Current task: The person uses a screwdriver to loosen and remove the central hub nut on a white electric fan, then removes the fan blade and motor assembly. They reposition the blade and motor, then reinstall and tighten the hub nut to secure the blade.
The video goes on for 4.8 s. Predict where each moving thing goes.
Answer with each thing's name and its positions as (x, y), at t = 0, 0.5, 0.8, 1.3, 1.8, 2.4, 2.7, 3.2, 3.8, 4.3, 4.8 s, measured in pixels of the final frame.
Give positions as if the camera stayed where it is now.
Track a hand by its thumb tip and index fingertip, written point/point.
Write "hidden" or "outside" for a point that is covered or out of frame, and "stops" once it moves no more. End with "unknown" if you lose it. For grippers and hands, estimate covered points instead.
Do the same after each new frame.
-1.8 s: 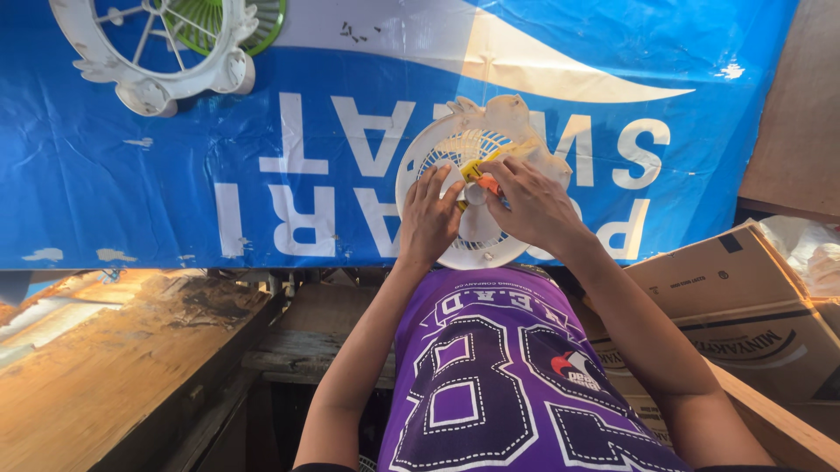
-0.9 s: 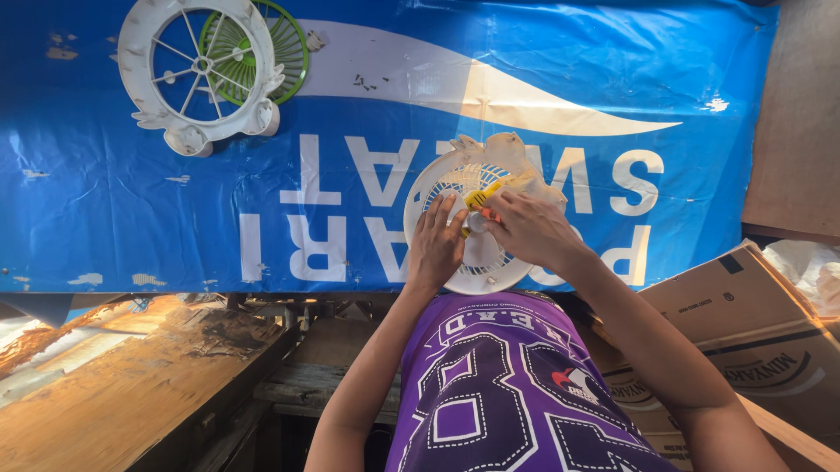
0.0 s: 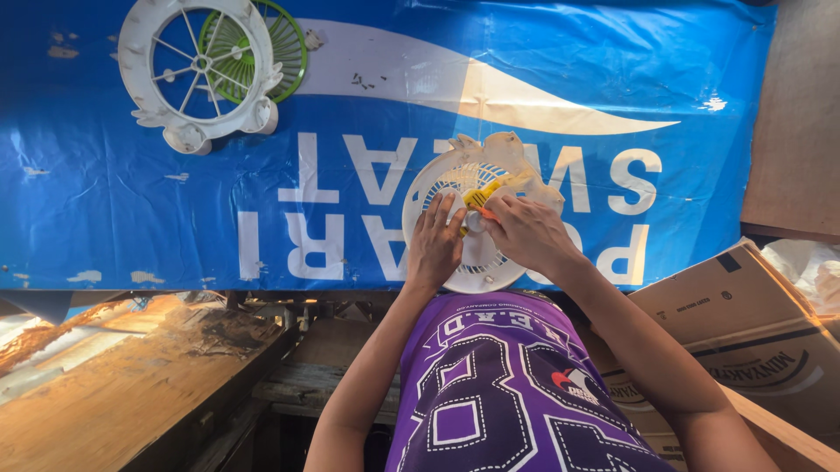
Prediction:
right hand: (483, 219)/(496, 215) (483, 221)/(500, 217) (483, 218)/(493, 212) (483, 218)/(485, 209) (480, 216)/(492, 210) (489, 208)/(503, 213) (487, 223)/(487, 209) (482, 216)/(496, 207) (493, 200)/(501, 203) (490, 203)/(501, 209) (486, 205)/(493, 204)

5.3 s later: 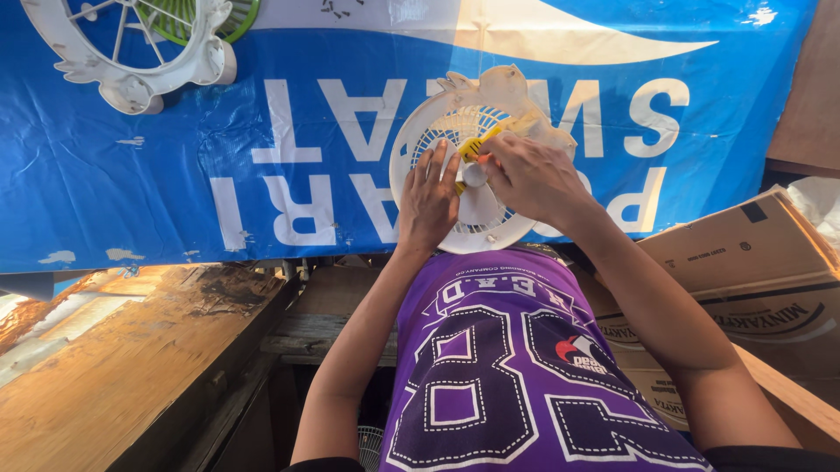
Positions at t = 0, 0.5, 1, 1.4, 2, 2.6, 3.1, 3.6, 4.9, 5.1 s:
white electric fan with blade and yellow motor: (472, 165) (471, 165) (470, 165) (471, 165) (471, 166) (481, 168) (475, 139) stops
orange-handled screwdriver: (483, 159) (484, 162) (482, 166) (486, 165) (485, 158) (512, 175) (577, 175) (532, 167) (501, 163) (496, 158)
left hand: (450, 193)/(455, 154) (452, 193)/(455, 154) (451, 193)/(454, 155) (451, 193)/(455, 154) (449, 193)/(453, 154) (414, 170)/(393, 136) (422, 111)/(404, 67) (482, 186)/(468, 130) stops
right hand: (484, 160)/(488, 157) (483, 166)/(485, 156) (480, 172)/(479, 161) (483, 172)/(483, 158) (484, 159)/(493, 155) (509, 182)/(495, 166) (593, 177)/(589, 168) (534, 178)/(536, 162) (499, 170)/(505, 158) (495, 164)/(498, 155)

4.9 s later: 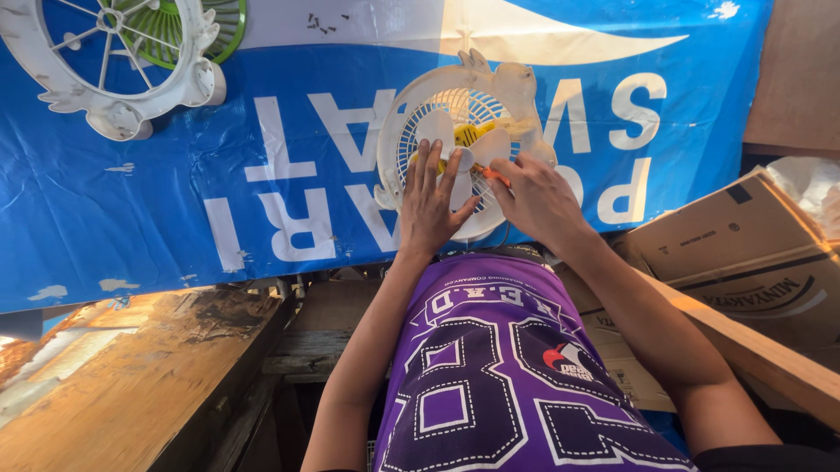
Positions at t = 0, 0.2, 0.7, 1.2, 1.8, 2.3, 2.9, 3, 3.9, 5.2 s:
left hand: (475, 200)/(457, 150) (477, 199)/(458, 149) (476, 199)/(457, 151) (478, 190)/(479, 164) (474, 197)/(472, 166) (477, 202)/(470, 166) (476, 202)/(470, 166) (475, 205)/(469, 167) (474, 192)/(485, 168) (481, 189)/(482, 169)
right hand: (490, 181)/(495, 169) (485, 176)/(488, 166) (478, 168)/(495, 177) (473, 188)/(483, 174) (487, 185)/(485, 172) (488, 186)/(489, 175) (478, 179)/(482, 168) (477, 188)/(484, 179) (473, 194)/(496, 180) (488, 197)/(486, 181)

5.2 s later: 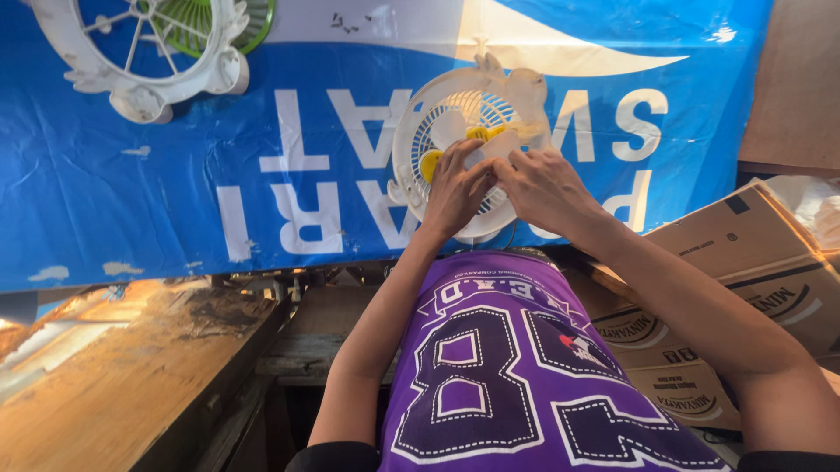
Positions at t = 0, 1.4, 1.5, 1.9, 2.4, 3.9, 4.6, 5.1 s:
right hand: (500, 187)/(499, 172) (496, 172)/(506, 174) (496, 178)/(503, 176) (496, 172)/(509, 165) (482, 184)/(502, 176) (488, 183)/(494, 170) (489, 189)/(490, 166) (489, 191)/(490, 168)

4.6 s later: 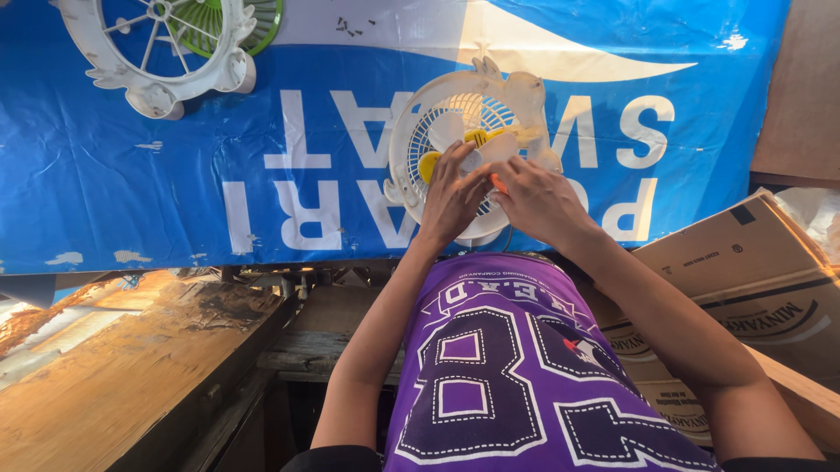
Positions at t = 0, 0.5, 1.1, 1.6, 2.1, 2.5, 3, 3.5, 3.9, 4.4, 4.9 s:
left hand: (491, 187)/(493, 164) (490, 190)/(492, 166) (491, 192)/(494, 170) (493, 194)/(494, 168) (488, 192)/(493, 168) (490, 192)/(493, 165) (461, 193)/(467, 164) (458, 192)/(467, 166) stops
right hand: (493, 195)/(495, 172) (493, 197)/(496, 174) (495, 190)/(505, 179) (496, 182)/(504, 171) (489, 190)/(490, 172) (494, 183)/(496, 172) (491, 182)/(493, 163) (492, 184)/(495, 165) (498, 180)/(498, 155) (494, 175)/(506, 164) (498, 170)/(502, 156)

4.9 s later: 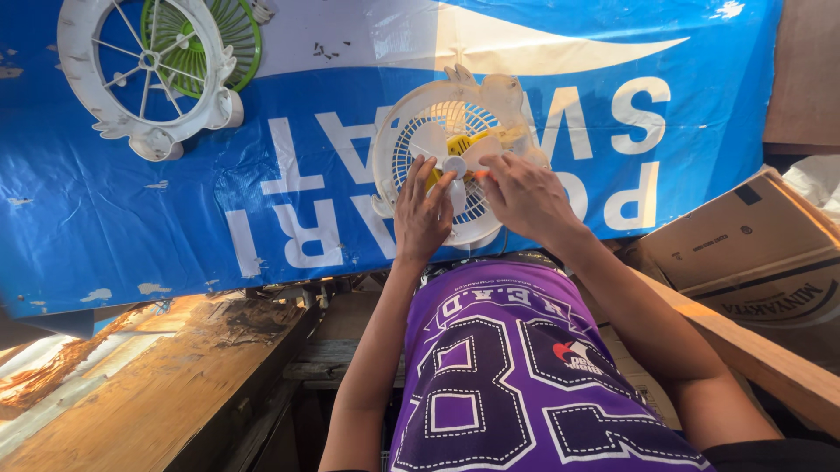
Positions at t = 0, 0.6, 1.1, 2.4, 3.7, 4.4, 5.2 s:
left hand: (444, 197)/(452, 172) (437, 202)/(451, 174) (440, 202)/(454, 174) (472, 203)/(472, 165) (463, 199)/(459, 162) stops
right hand: (480, 177)/(484, 161) (482, 177)/(492, 171) (485, 184)/(486, 161) (483, 183)/(493, 184) (480, 197)/(482, 173) stops

